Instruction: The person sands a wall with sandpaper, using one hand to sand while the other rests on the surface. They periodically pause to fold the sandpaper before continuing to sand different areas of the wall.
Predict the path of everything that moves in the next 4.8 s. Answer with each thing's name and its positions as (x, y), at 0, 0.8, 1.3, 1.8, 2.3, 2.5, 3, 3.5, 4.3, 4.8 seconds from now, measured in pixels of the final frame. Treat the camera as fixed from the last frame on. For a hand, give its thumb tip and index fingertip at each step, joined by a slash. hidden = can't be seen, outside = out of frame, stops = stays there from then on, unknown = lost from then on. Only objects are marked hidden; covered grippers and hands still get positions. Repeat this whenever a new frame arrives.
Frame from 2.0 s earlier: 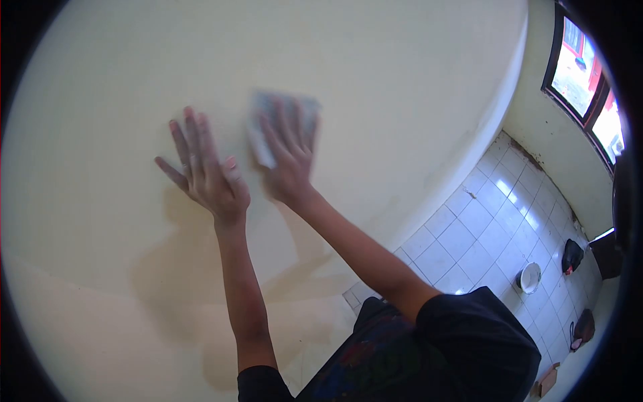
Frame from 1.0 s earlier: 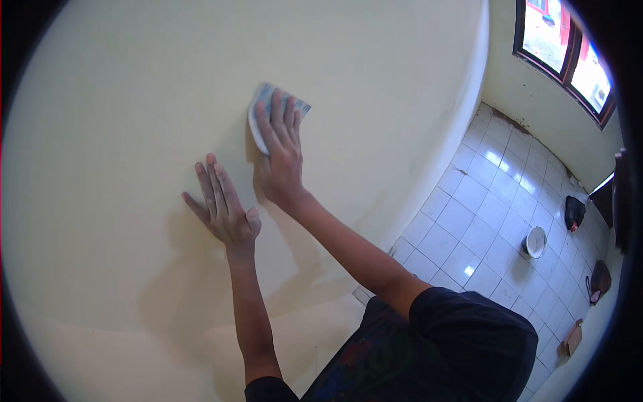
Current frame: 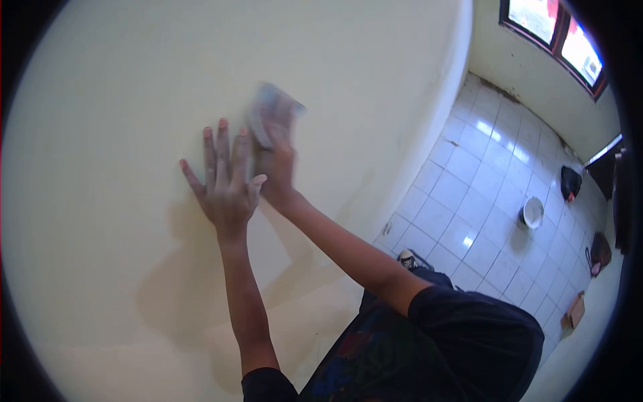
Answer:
folded blue-gray sandpaper sheet: (274, 115) (342, 167) (345, 161) (351, 171) (353, 169) (314, 136) (324, 166) (344, 166) (250, 5) (251, 109)
left hand: (266, 170)/(241, 126) (259, 158)/(239, 127) (267, 163)/(243, 128) (264, 162)/(243, 127) (253, 155)/(247, 130) unknown
right hand: (263, 137)/(262, 106) (326, 170)/(330, 153) (331, 167)/(339, 151) (340, 179)/(345, 158) (342, 176)/(347, 155) (322, 163)/(322, 136) (331, 181)/(327, 157) (341, 184)/(342, 161) (232, 51)/(228, 9) (243, 152)/(225, 127)

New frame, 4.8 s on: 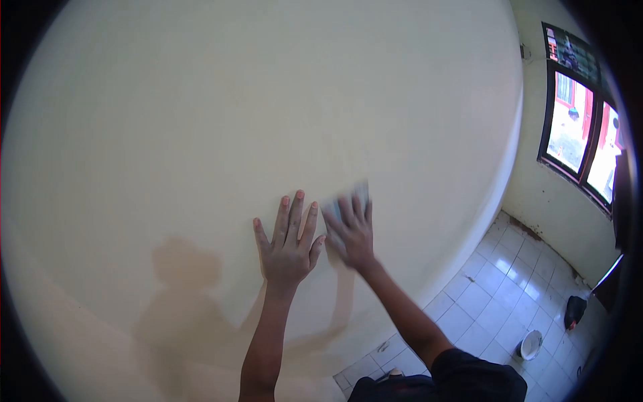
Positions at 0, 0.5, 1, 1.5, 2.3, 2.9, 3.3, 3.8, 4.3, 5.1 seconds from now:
folded blue-gray sandpaper sheet: (347, 208) (352, 260) (333, 121) (329, 89) (272, 137) (259, 164) (222, 178) (289, 254) (321, 299) (321, 242)
left hand: (321, 232)/(310, 203) (319, 235)/(310, 206) (318, 233)/(312, 207) (309, 204)/(300, 175) (259, 238)/(238, 212) (254, 263)/(229, 240) (250, 285)/(225, 261) (252, 284)/(232, 260) (258, 280)/(239, 253) (283, 263)/(265, 232)
right hand: (326, 236)/(324, 212) (338, 271)/(336, 251) (317, 153)/(311, 124) (309, 121)/(305, 89) (258, 175)/(243, 144) (250, 203)/(229, 175) (228, 224)/(199, 197) (279, 275)/(263, 259) (298, 308)/(297, 291) (300, 272)/(295, 254)

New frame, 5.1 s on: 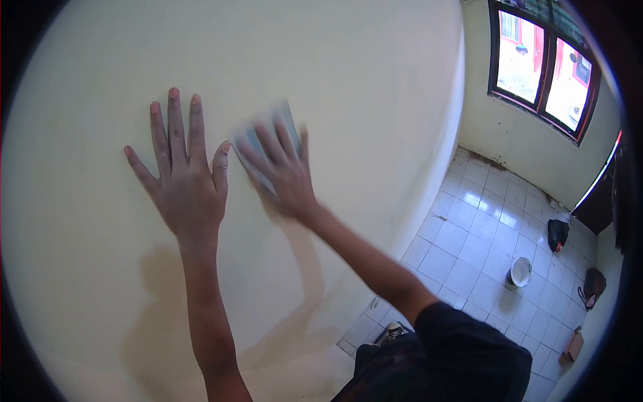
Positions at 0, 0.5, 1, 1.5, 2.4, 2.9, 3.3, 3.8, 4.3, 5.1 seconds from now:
folded blue-gray sandpaper sheet: (266, 143) (300, 213) (268, 106) (253, 0) (313, 184) (298, 146) outside (302, 182) (293, 135) (344, 181)
left hand: (220, 152)/(194, 113) (227, 115)/(201, 75) (238, 111)/(208, 72) (252, 130)/(221, 97) (256, 121)/(227, 89) unknown
right hand: (251, 189)/(238, 161) (283, 229)/(276, 205) (253, 144)/(244, 111) (234, 29)/outside (299, 193)/(291, 174) (284, 170)/(274, 145) (260, 31)/(259, 1) (291, 207)/(280, 185) (275, 156)/(269, 126) (325, 189)/(327, 168)

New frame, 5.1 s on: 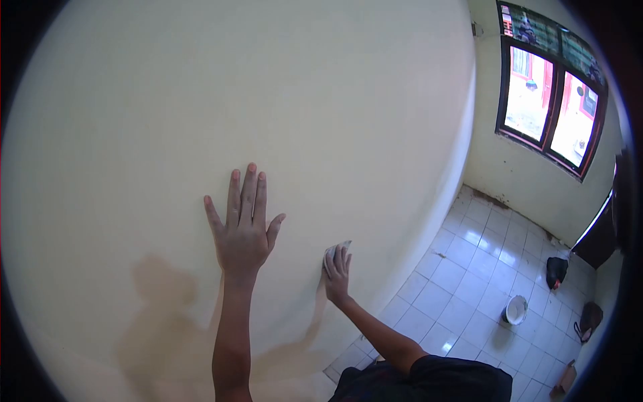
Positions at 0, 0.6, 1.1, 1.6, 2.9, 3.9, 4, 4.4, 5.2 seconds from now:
folded blue-gray sandpaper sheet: (337, 256) (353, 252) (346, 272) (341, 292) (303, 262) (326, 162) (257, 92) outside (247, 66)
left hand: (282, 213)/(258, 174) (286, 214)/(263, 181) (293, 216)/(278, 185) (293, 219)/(288, 192) (285, 257)/(280, 230) (262, 254)/(243, 226) (235, 222)/(206, 186) (196, 132)/(171, 86) (195, 139)/(170, 92)
right hand: (319, 262)/(323, 245) (343, 245)/(352, 234) (339, 266)/(347, 257) (335, 285)/(344, 278) (291, 276)/(292, 260) (307, 173)/(321, 154) (244, 133)/(246, 95) outside (261, 99)/(242, 75)

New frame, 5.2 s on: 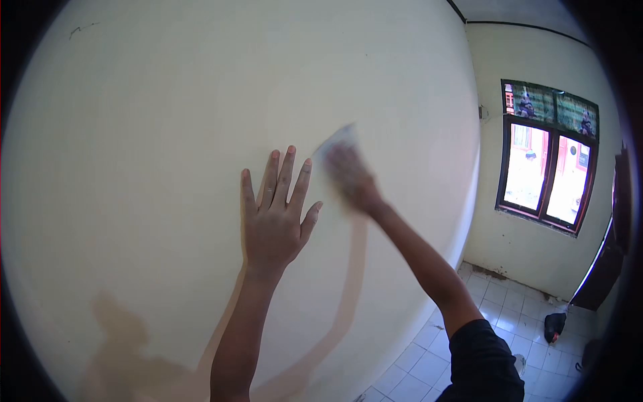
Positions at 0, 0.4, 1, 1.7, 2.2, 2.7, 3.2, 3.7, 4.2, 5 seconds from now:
folded blue-gray sandpaper sheet: (337, 153) (336, 221) (401, 166) (335, 180) (357, 164) (381, 140) (407, 156) (409, 170) (396, 190) (403, 224)
left hand: (316, 201)/(307, 161) (323, 217)/(315, 180) (327, 272)/(322, 244) (335, 233)/(328, 202) (340, 219)/(333, 187) (345, 225)/(340, 193) (346, 222)/(342, 189) unknown
right hand: (341, 180)/(333, 159) (339, 234)/(326, 219) (387, 182)/(391, 162) (347, 187)/(340, 167) (360, 186)/(354, 169) (378, 164)/(371, 145) (396, 171)/(395, 155) (395, 187)/(395, 172) (388, 212)/(388, 193) (392, 234)/(393, 223)

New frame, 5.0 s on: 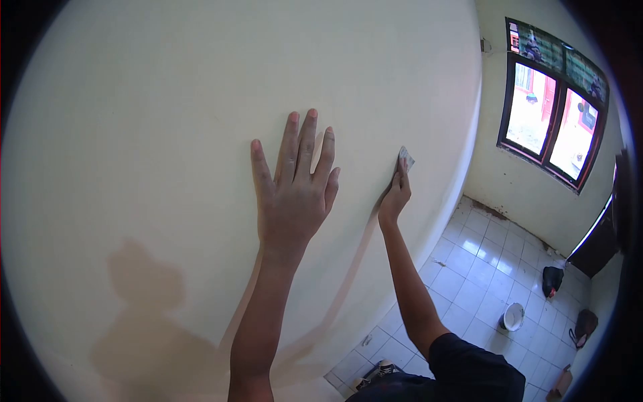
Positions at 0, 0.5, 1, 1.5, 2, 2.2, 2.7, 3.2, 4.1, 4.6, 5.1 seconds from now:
folded blue-gray sandpaper sheet: (405, 162) (385, 166) (387, 179) (378, 183) (374, 195) (352, 242) (351, 259) (349, 275) (259, 279) (217, 310) (214, 321)
right hand: (393, 174)/(394, 160) (373, 190)/(374, 170) (379, 201)/(382, 184) (370, 204)/(373, 188) (366, 216)/(369, 198) (352, 253)/(351, 235) (353, 268)/(351, 249) (347, 279)/(348, 263) (260, 305)/(243, 295) (223, 335)/(200, 327) (231, 340)/(205, 339)

